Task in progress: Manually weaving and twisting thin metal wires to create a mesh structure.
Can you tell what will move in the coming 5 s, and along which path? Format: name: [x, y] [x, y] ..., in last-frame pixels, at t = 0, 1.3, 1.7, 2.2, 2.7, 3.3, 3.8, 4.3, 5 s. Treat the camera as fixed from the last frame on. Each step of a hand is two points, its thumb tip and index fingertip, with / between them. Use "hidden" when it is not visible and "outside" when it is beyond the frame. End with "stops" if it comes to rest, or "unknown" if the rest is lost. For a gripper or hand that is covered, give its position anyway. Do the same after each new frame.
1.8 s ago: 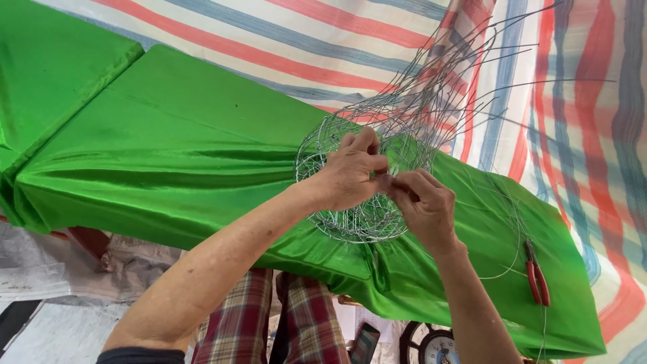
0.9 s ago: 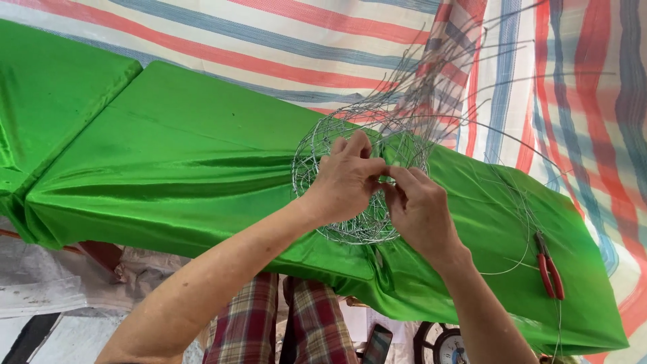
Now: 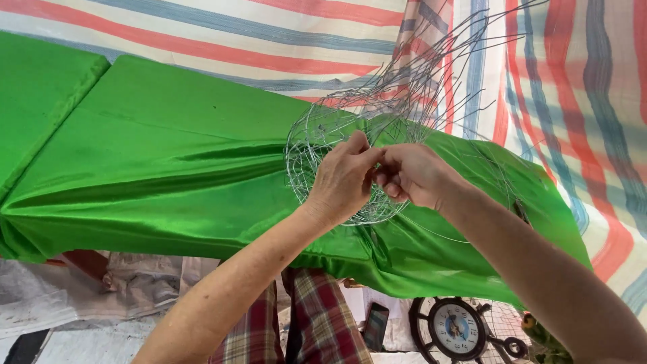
woven wire mesh basket: [354, 162] [349, 161] [349, 160] [348, 156] [359, 155] [349, 151] [351, 148] [355, 155] [354, 152]
left hand: [370, 164]/[376, 166] [370, 159]/[369, 169] [366, 166]/[365, 176] [373, 168]/[371, 173] [371, 159]/[370, 154] [375, 148]/[361, 142] [373, 152]/[363, 148] [376, 156]/[369, 156] [377, 157]/[370, 158]
right hand: [388, 163]/[377, 163] [376, 153]/[374, 158] [374, 154]/[375, 178] [377, 148]/[370, 162] [385, 157]/[372, 154] [378, 144]/[374, 141] [382, 144]/[367, 146] [381, 144]/[376, 142] [378, 146]/[375, 154]

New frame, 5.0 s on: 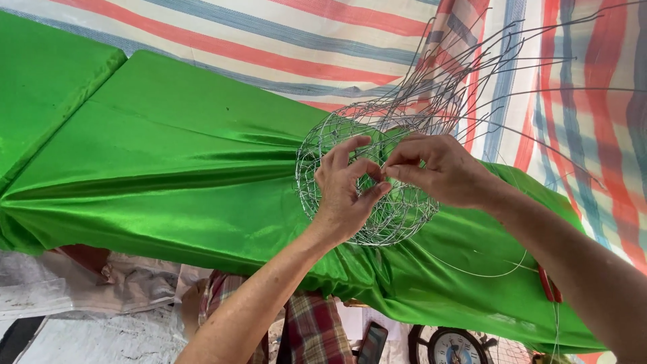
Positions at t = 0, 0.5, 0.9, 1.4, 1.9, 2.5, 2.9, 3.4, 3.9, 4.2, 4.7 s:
woven wire mesh basket: [367, 175] [370, 175] [366, 173] [369, 174] [372, 175] [368, 177] [370, 157] [372, 166] [362, 186] [365, 183] [354, 181]
green satin cloth: [261, 182] [261, 182] [261, 182] [261, 182] [261, 182] [261, 182] [257, 189] [262, 192] [274, 188] stops
left hand: [391, 183]/[383, 183] [394, 181]/[384, 179] [393, 178]/[386, 174] [389, 179]/[387, 178] [386, 179]/[388, 179] [363, 198]/[362, 177] [322, 278]/[326, 280] [325, 316]/[321, 314] [386, 201]/[388, 186] [395, 191]/[390, 187] [392, 192]/[381, 196]
right hand: [394, 171]/[390, 179] [408, 166]/[396, 165] [399, 179]/[390, 168] [406, 172]/[393, 175] [396, 174]/[385, 183] [356, 216]/[389, 184] [381, 187]/[415, 169] [393, 189]/[423, 176] [366, 229]/[379, 190] [411, 186]/[405, 165] [400, 181]/[401, 174]

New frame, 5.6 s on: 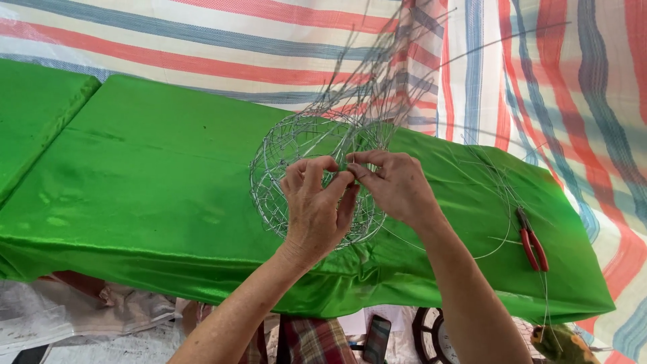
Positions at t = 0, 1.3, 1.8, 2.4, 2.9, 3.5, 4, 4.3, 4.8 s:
left hand: [355, 183]/[352, 185] [367, 186]/[350, 174] [363, 185]/[351, 173] [363, 184]/[362, 178] [342, 166]/[349, 157] [342, 168]/[352, 163] [338, 164]/[353, 152] [339, 162]/[354, 145] [339, 158]/[353, 153]
right hand: [355, 166]/[349, 163] [368, 160]/[364, 161] [372, 161]/[368, 159] [387, 162]/[380, 163] [374, 176]/[368, 168] [351, 164]/[353, 164] [365, 169]/[361, 165] [365, 171]/[361, 163] [370, 155]/[368, 157]

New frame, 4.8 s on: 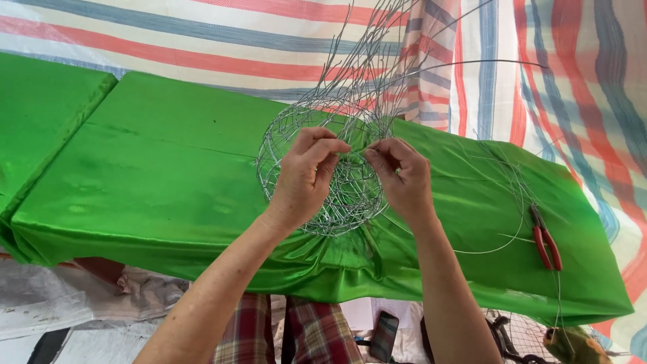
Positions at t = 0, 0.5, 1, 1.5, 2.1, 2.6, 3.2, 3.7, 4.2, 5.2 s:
woven wire mesh basket: [328, 167] [322, 169] [322, 168] [319, 170] [317, 164] [321, 163] [320, 176] [314, 173] [314, 176] [308, 176]
left hand: [335, 152]/[349, 147] [350, 149]/[351, 146] [343, 144]/[346, 147] [343, 157]/[344, 155] [354, 183]/[355, 161] [350, 168]/[355, 157] [355, 180]/[354, 177] [351, 180]/[350, 178] [352, 181]/[354, 161] [350, 175]/[360, 155]
right hand: [368, 150]/[366, 152] [367, 140]/[368, 147] [367, 140]/[373, 142] [398, 123]/[405, 112] [375, 91]/[365, 108] [418, 112]/[430, 79] [377, 91]/[364, 88] [433, 110]/[420, 110] [417, 97]/[404, 93] [358, 127]/[357, 132]

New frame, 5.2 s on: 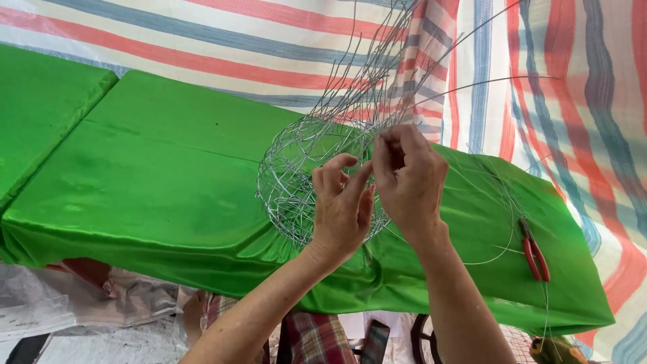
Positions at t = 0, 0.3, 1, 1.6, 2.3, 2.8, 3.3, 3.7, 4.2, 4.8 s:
left hand: [367, 182]/[379, 163] [377, 181]/[373, 182] [374, 182]/[372, 183] [370, 183]/[370, 181] [357, 170]/[359, 175] [360, 176]/[359, 177] [367, 185]/[371, 188] [367, 184]/[370, 183] [370, 187]/[372, 184] [368, 189]/[377, 172]
right hand: [382, 136]/[382, 141] [396, 135]/[408, 123] [402, 115]/[396, 103] [440, 105]/[430, 102] [387, 171]/[378, 163] [373, 157]/[369, 156] [390, 131]/[385, 129] [390, 143]/[385, 144] [388, 138]/[385, 133] [388, 132]/[383, 136]

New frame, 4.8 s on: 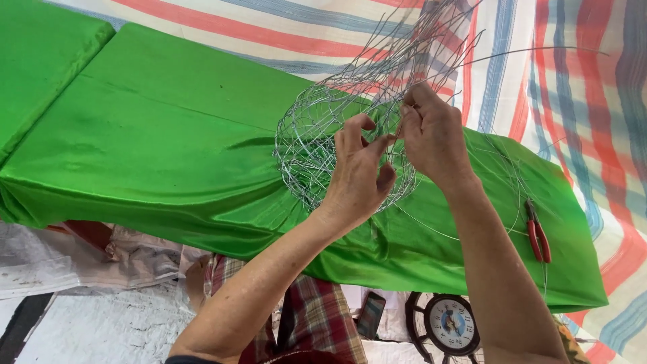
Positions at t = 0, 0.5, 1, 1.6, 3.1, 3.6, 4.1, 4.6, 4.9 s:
left hand: [383, 166]/[393, 148] [375, 162]/[388, 152] [406, 134]/[386, 148] [419, 109]/[421, 102] [396, 85]/[388, 94] [386, 109]/[396, 103] [381, 128]/[379, 135] [383, 126]/[372, 131] [375, 126]/[370, 131]
right hand: [408, 105]/[403, 109] [417, 154]/[419, 142] [383, 161]/[387, 152] [388, 164]/[387, 149] [381, 149]/[376, 146] [391, 155]/[383, 152] [381, 160]/[398, 167] [384, 163]/[384, 159] [380, 161]/[382, 151]

